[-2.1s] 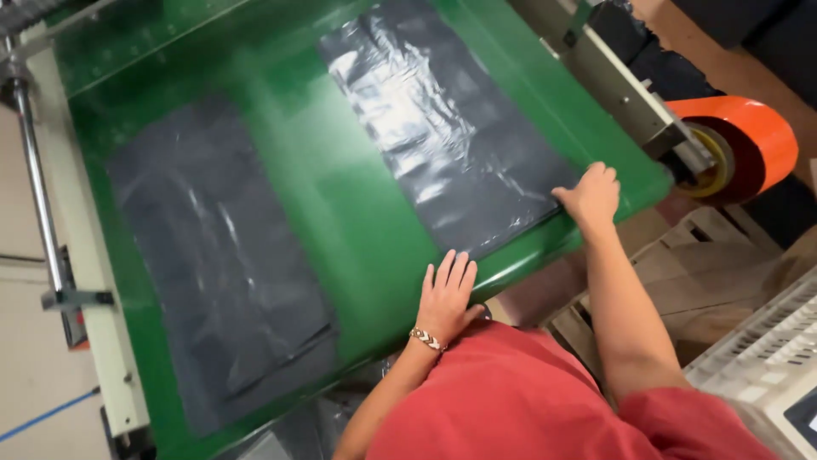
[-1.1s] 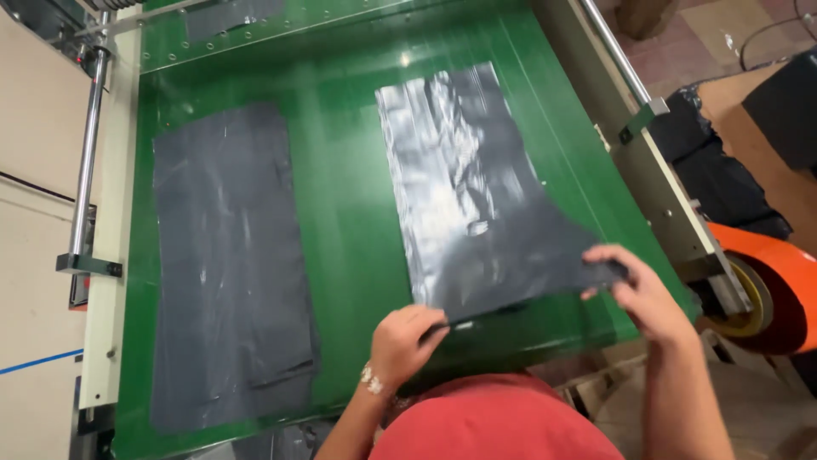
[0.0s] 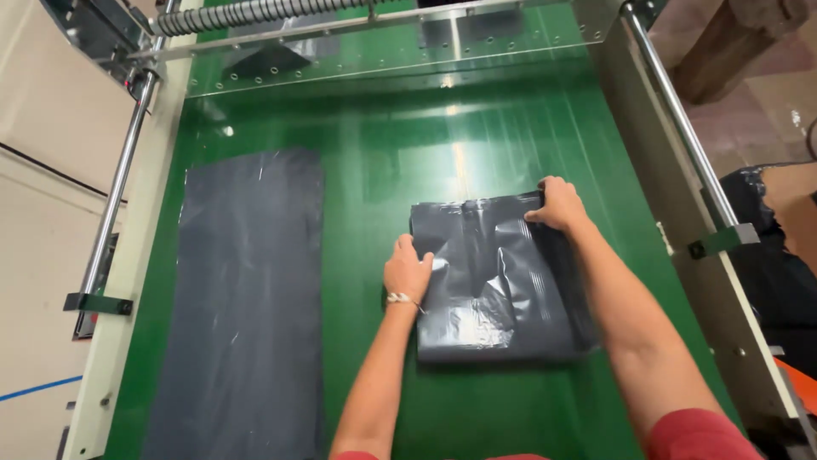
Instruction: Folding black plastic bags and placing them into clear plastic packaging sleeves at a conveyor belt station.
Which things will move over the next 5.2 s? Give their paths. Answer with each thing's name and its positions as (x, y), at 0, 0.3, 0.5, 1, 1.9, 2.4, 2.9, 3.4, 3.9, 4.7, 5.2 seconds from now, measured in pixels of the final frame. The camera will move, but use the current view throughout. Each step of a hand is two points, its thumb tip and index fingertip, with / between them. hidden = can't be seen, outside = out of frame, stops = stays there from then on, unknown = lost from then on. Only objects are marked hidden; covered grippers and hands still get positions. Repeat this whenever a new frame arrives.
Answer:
stack of black plastic bags: (495, 279) (500, 281) (498, 283) (491, 320) (500, 372) (523, 361) (509, 367) stops
stack of black plastic bags: (243, 307) (243, 307) (243, 307) (243, 307) (243, 307) (243, 307) (243, 307) (244, 315) (235, 333) (307, 333) (331, 310)
left hand: (431, 255)/(416, 243) (525, 313)/(509, 282) (522, 317)/(510, 281) (384, 274)/(425, 275) (476, 362)/(489, 380) (491, 357)/(474, 340) (311, 449)/(289, 424) outside/(270, 455) outside (179, 318)/(180, 314) (248, 281)/(234, 276)
right hand: (525, 217)/(540, 186) (521, 222)/(528, 208) (527, 220)/(527, 205) (557, 340)/(544, 336) (505, 434)/(489, 422) (556, 419)/(572, 401) (328, 443)/(330, 412) (313, 385)/(328, 384) (260, 426)/(260, 393) (366, 332)/(363, 325) (353, 281)/(385, 261)

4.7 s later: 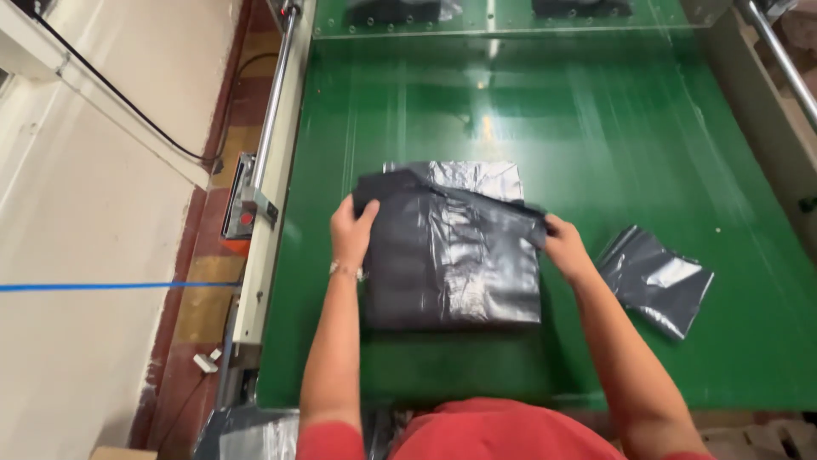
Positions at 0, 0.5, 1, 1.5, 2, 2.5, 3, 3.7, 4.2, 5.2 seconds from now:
stack of black plastic bags: (656, 280) (656, 280) (656, 280) (656, 280) (656, 280) (656, 280) (656, 280) (656, 280) (679, 299) (517, 319)
stack of black plastic bags: (452, 249) (457, 238) (458, 233) (450, 283) (446, 300) (450, 300) (487, 328) (517, 317) (503, 313) hidden
left hand: (377, 205)/(372, 205) (399, 198)/(386, 193) (452, 222)/(453, 226) (381, 225)/(398, 235) (385, 278)/(371, 251) (410, 331)/(404, 334) (460, 282)/(474, 319) (513, 288)/(498, 272) (669, 285)/(656, 265) (526, 281)/(490, 270)
right hand: (532, 240)/(530, 234) (497, 206)/(529, 190) (494, 191)/(499, 183) (507, 286)/(511, 281) (520, 318)/(510, 317) (474, 359)/(463, 316) (512, 375)/(494, 362) (646, 336)/(651, 326) (697, 311)/(736, 273) (539, 315)/(537, 275)

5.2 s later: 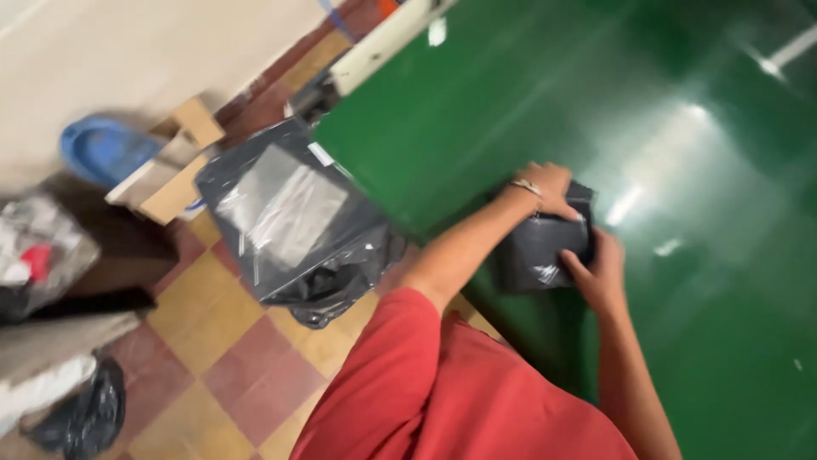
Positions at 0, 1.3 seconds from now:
stack of black plastic bags: (544, 245) (507, 243)
clear plastic packaging sleeve: (281, 207) (242, 156)
left hand: (584, 221)/(562, 192) (260, 157)/(259, 171)
right hand: (567, 251)/(598, 222) (526, 239)/(531, 241)

